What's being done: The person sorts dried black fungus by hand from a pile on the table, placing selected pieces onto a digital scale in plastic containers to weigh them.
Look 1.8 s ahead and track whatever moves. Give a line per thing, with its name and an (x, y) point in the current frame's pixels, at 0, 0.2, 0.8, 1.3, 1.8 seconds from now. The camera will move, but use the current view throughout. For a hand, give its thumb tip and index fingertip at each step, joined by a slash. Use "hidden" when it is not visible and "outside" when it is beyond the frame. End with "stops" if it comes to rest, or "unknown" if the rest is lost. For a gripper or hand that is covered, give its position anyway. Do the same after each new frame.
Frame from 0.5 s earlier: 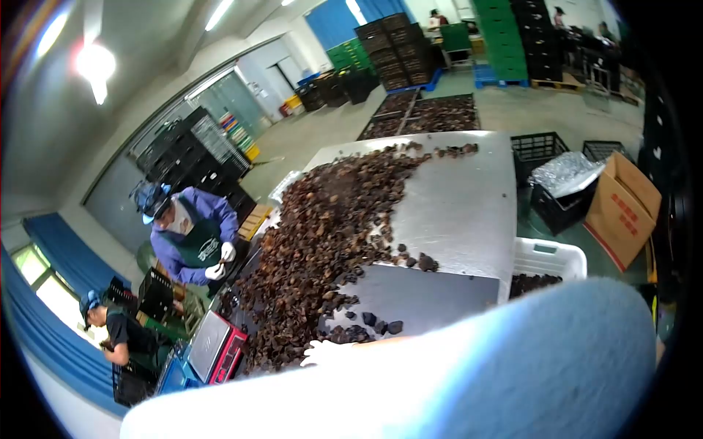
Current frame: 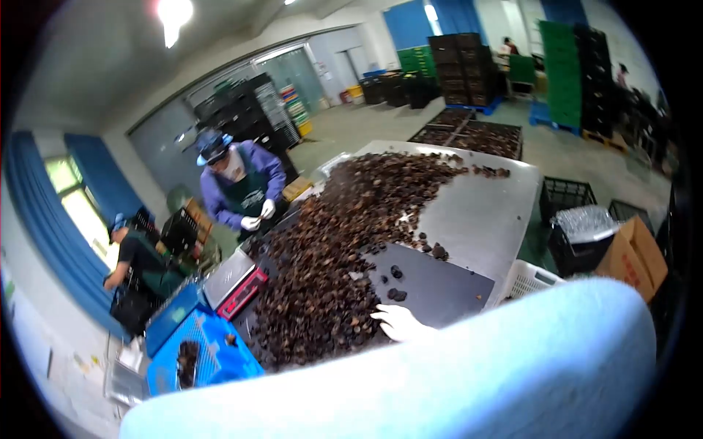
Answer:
left hand: (367, 399)/(363, 386) (383, 422)/(377, 405) (381, 427)/(371, 407) (369, 431)/(369, 416) (368, 432)/(370, 415)
right hand: (382, 325)/(374, 315) (408, 360)/(404, 346) (425, 408)/(421, 396) (413, 365)/(412, 355) (512, 331)/(528, 329)

